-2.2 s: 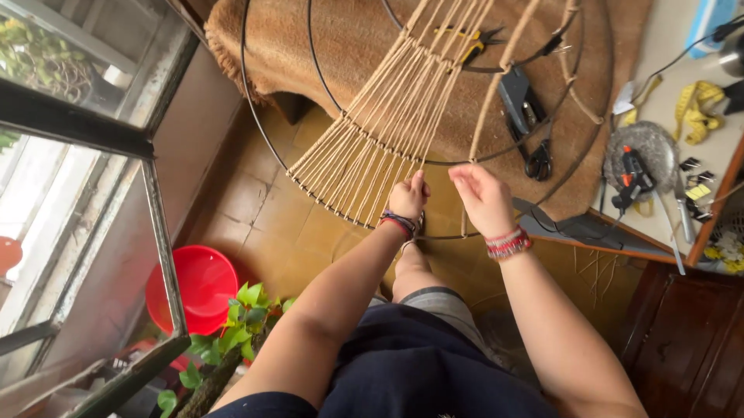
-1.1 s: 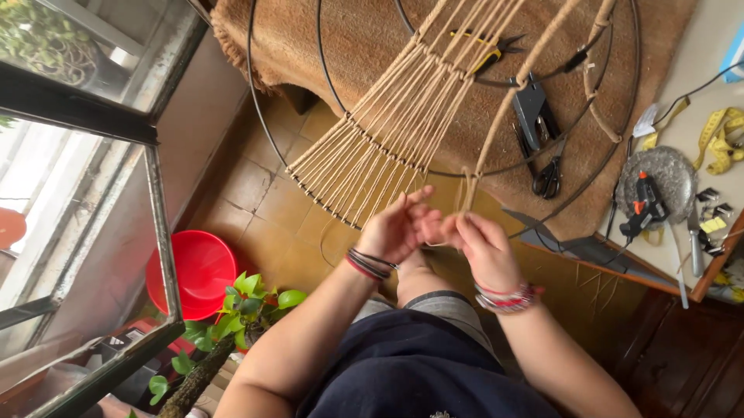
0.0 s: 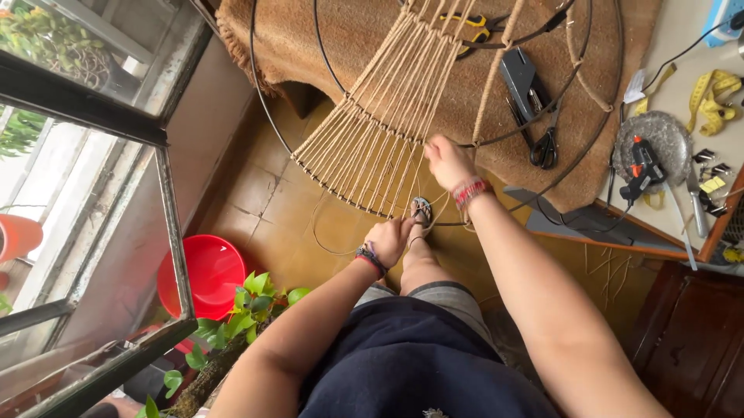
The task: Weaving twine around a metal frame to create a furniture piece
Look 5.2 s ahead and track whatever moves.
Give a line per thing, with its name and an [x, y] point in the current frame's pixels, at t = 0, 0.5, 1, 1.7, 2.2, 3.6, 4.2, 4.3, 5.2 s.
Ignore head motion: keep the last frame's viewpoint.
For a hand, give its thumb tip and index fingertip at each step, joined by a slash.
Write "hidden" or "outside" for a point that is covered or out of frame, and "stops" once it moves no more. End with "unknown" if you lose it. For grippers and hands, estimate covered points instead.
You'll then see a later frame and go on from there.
long beige twine strand: [418, 192] [420, 226] [426, 221] [442, 219] [462, 240] [436, 201] [421, 224] [422, 224] [398, 221]
left hand: [414, 218]/[406, 232] [415, 220]/[408, 242] [417, 224]/[409, 244] [404, 228]/[387, 233] [406, 236]/[387, 234] [434, 222]/[434, 228] [418, 234]/[427, 234] [419, 234]/[426, 235] [397, 223]/[401, 229]
right hand: [434, 143]/[431, 148] [431, 233]/[425, 236] [427, 253]/[428, 263] [490, 167]/[475, 176] [485, 190]/[481, 179] [426, 143]/[429, 141] [424, 145]/[428, 154] [425, 146]/[429, 154] [426, 148]/[427, 145]

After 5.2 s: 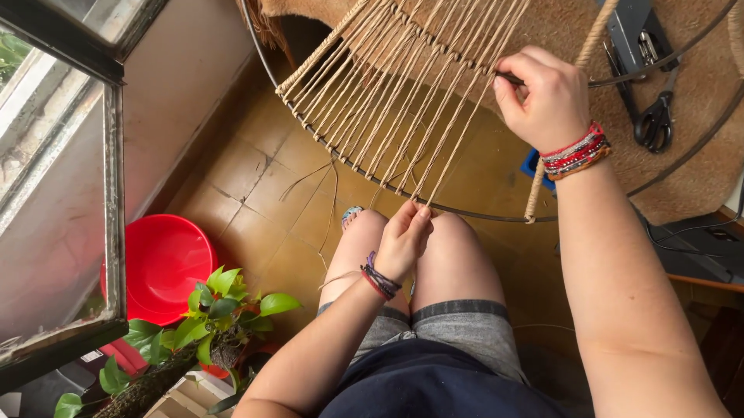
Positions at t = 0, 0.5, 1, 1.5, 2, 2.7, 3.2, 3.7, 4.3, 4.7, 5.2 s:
long beige twine strand: [427, 206] [427, 208] [444, 189] [428, 237] [418, 270] [421, 272] [417, 263] [423, 299] [408, 248] [430, 241] [442, 174]
left hand: [426, 209]/[429, 218] [426, 211]/[434, 216] [460, 166]/[466, 168] [415, 244]/[431, 243] [431, 278]/[405, 277] [436, 279]/[419, 300] [431, 280]/[407, 283] [423, 268]/[404, 267] [409, 270]/[393, 263] [420, 223]/[424, 248] [439, 141]/[426, 141]
right hand: [498, 75]/[500, 72] [483, 190]/[474, 187] [446, 185]/[440, 182] [497, 304]/[484, 309] [480, 306]/[466, 294] [457, 330]/[455, 326] [469, 303]/[455, 285] [483, 287]/[464, 261] [484, 293]/[464, 279] [455, 304]/[448, 305] [453, 176]/[452, 177]

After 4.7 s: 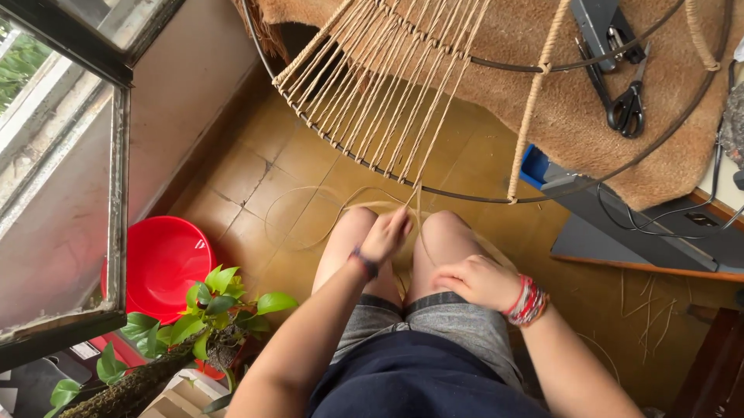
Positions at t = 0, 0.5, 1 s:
long beige twine strand: [416, 221] [425, 155] [429, 141]
left hand: [407, 206]/[411, 230] [421, 125]/[411, 127] [468, 60]/[474, 48]
right hand: [439, 277]/[432, 279] [434, 155]/[433, 156] [504, 20]/[493, 21]

